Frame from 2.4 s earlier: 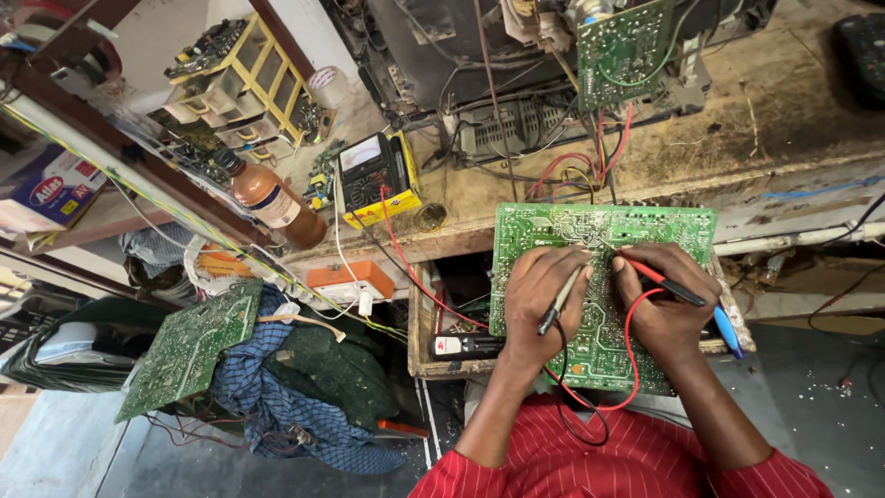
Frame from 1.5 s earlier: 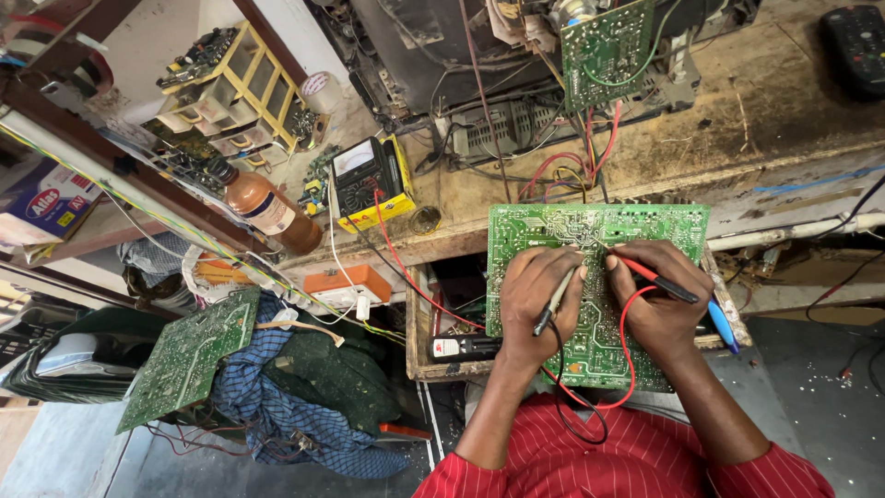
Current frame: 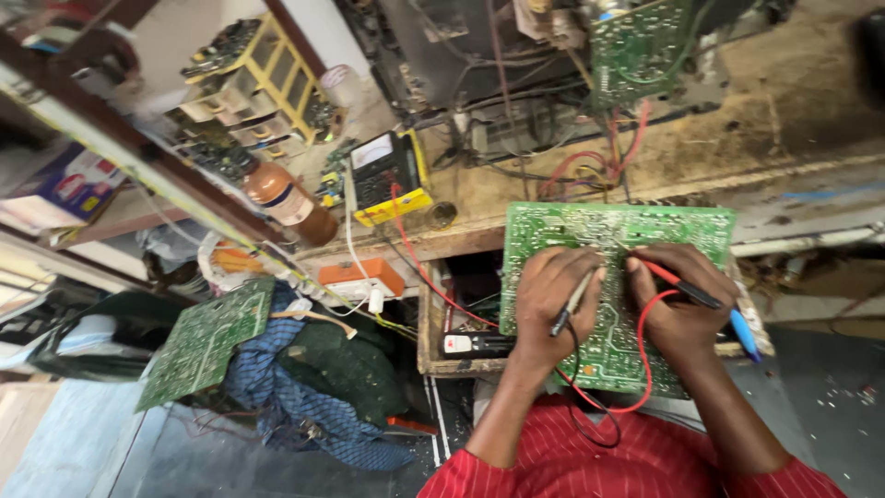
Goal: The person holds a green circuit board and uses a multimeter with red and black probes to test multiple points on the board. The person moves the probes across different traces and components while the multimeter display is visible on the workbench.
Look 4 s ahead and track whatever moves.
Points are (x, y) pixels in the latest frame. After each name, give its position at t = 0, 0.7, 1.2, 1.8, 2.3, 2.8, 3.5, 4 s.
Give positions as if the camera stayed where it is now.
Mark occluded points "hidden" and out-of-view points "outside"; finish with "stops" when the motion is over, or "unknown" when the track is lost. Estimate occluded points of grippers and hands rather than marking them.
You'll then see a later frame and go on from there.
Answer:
red multimeter probe: (676, 281) (687, 274) stops

